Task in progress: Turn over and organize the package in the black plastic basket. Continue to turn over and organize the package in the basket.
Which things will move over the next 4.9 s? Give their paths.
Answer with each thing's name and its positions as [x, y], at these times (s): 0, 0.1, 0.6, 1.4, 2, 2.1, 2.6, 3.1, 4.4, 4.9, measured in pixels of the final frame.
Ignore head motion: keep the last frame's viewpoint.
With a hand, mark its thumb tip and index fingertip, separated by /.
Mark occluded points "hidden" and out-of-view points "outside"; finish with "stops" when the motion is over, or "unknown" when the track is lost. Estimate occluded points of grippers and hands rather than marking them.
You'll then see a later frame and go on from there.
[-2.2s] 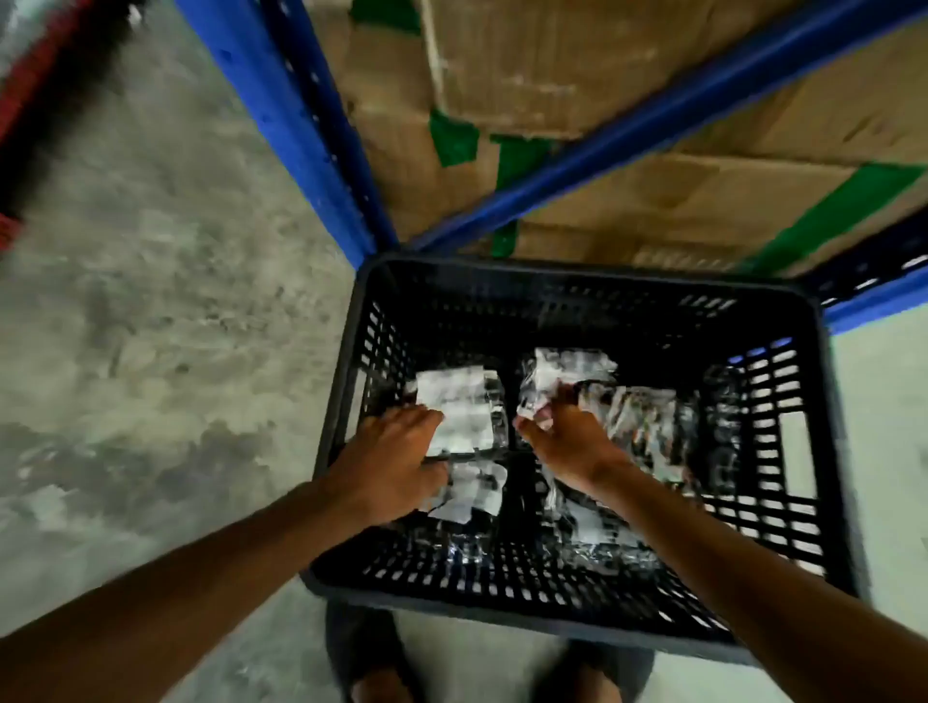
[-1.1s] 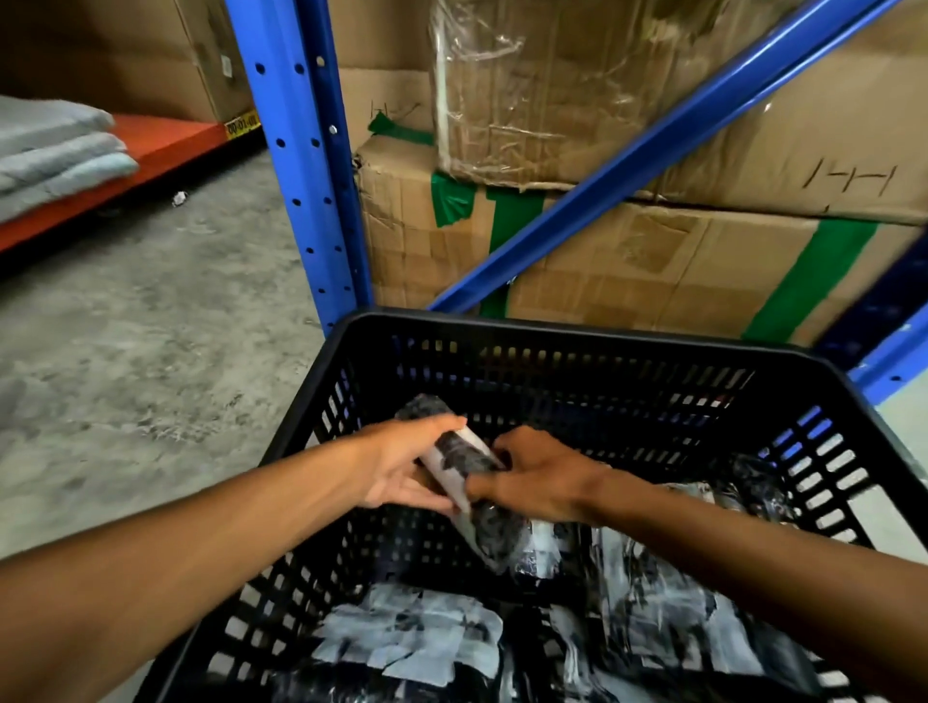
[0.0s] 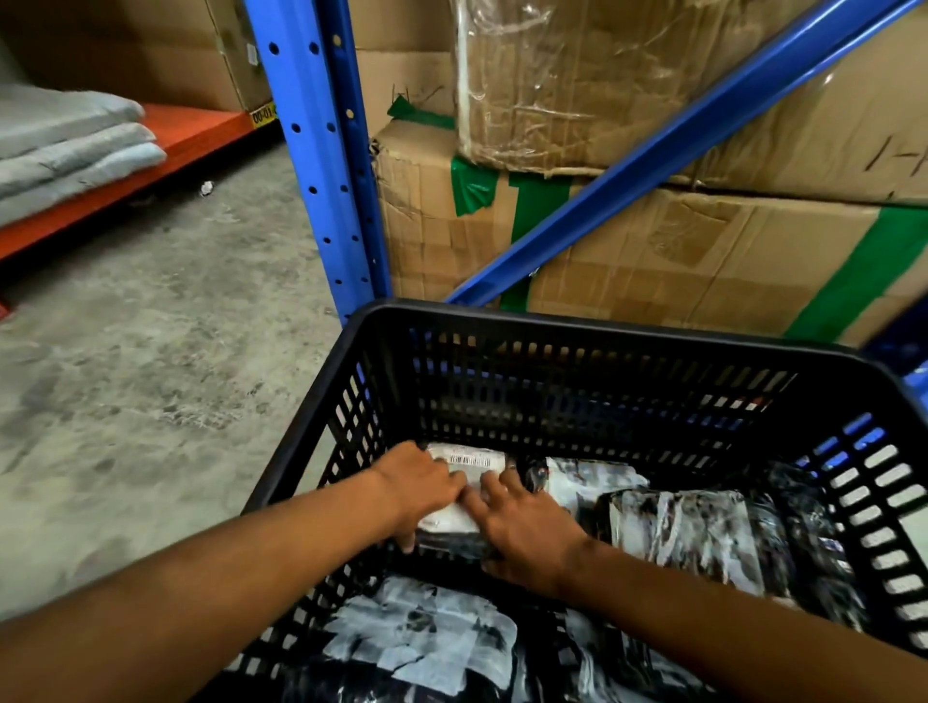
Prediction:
black parcel with wide white label: [413, 649] [413, 649] [413, 649] [441, 588] [468, 513] [442, 499] [450, 494] [454, 560] stops
black parcel with stained white label: [689, 551] [689, 551] [689, 551] [689, 551] [689, 551] [689, 551] [689, 551] [708, 593] [531, 473] [466, 467]
left hand: [415, 536]/[455, 469] [414, 546]/[452, 477] [385, 558]/[407, 534] [404, 557]/[441, 492] [461, 424]/[427, 397] [446, 416]/[414, 384] [447, 476]/[433, 438] [661, 538]/[655, 527] [489, 504]/[457, 456] [454, 458]/[436, 451]
right hand: [484, 552]/[459, 479] [487, 562]/[461, 485] [490, 554]/[481, 523] [478, 561]/[468, 504] [522, 434]/[511, 458] [490, 429]/[492, 457] [481, 464]/[503, 484] [753, 543]/[780, 567] [618, 446]/[605, 432] [510, 425]/[528, 409]

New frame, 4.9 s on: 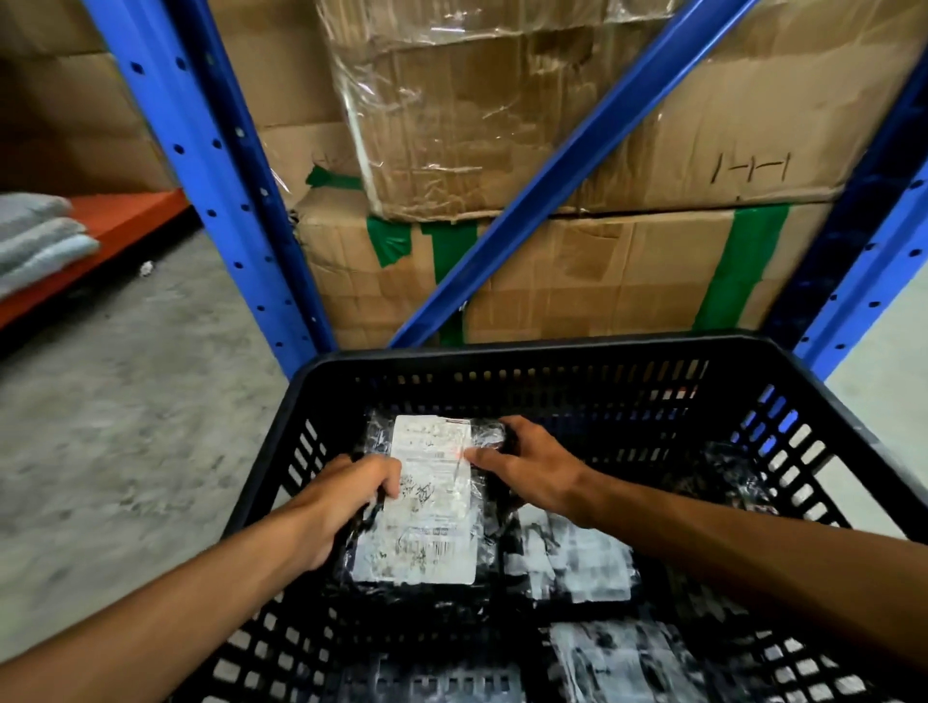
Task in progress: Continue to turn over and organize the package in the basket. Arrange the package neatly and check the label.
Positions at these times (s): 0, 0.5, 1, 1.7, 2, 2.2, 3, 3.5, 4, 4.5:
black parcel with stained white label: [423, 502] [467, 535] [421, 480] [414, 503] [407, 499] stops
small black parcel with QR code label: [570, 555] [570, 555] [570, 555] [570, 555] [570, 555] [582, 523] [615, 488] [602, 514] [590, 508] [593, 575]
black parcel with faded white label: [624, 664] [624, 664] [624, 664] [624, 664] [624, 664] [624, 664] [624, 664] [624, 664] [624, 664] outside
left hand: [406, 495]/[395, 491] [456, 480]/[461, 414] [432, 476]/[399, 448] [418, 519]/[384, 446] [551, 476]/[546, 453] [584, 519]/[572, 507] [540, 482]/[546, 481] [569, 503]/[543, 496] [596, 534]/[553, 500] [614, 690]/[585, 679]
right hand: [459, 453]/[478, 433] [490, 496]/[480, 464] [464, 499]/[463, 523] [449, 498]/[478, 538] [592, 484]/[602, 501] [597, 495]/[604, 522] [604, 423]/[599, 457] [600, 445]/[600, 462] [580, 496]/[584, 477] [652, 688]/outside

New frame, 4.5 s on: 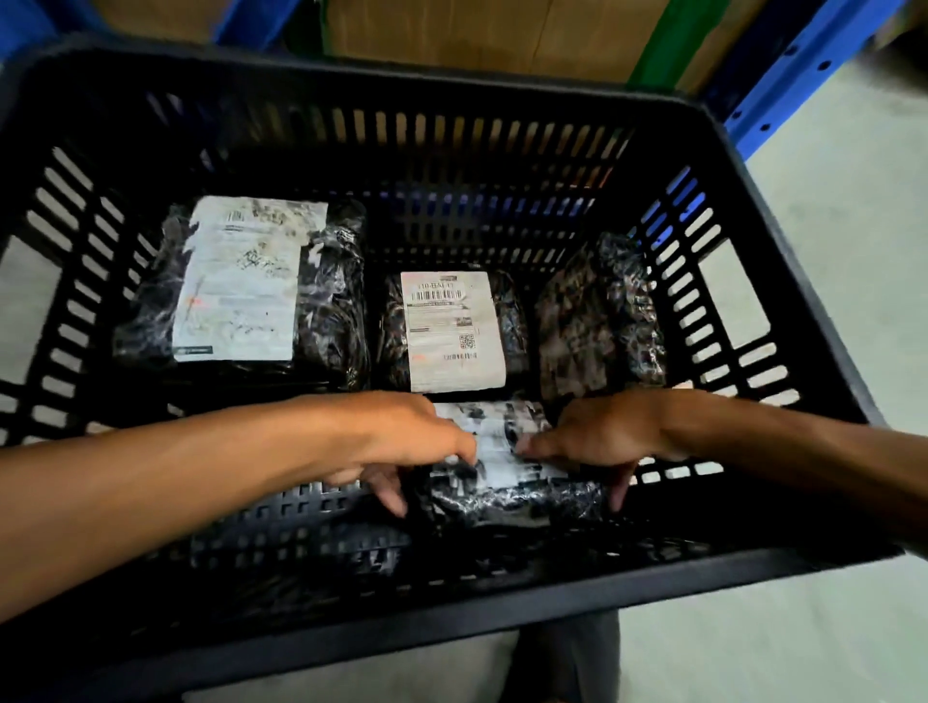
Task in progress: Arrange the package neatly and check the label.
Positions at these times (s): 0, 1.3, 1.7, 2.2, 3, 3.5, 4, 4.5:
black parcel with faded white label: [503, 464] [474, 305] [468, 302] [461, 368] stops
black parcel with pen-marked label: [599, 322] [599, 322] [599, 322] [626, 341] [570, 203] [568, 275] [520, 240] [482, 264]
left hand: [481, 454]/[455, 449] [445, 307]/[401, 245] [442, 315]/[409, 255] [644, 388]/[604, 343] [439, 238]/[487, 208] [477, 238]/[511, 207] [477, 223]/[445, 203] [463, 302]/[387, 217]
right hand: [515, 451]/[560, 473] [478, 290]/[516, 258] [506, 282]/[518, 259] [575, 305]/[591, 274] [571, 87]/[550, 159] [560, 255]/[526, 188] [570, 267]/[564, 301] [504, 287]/[524, 296]

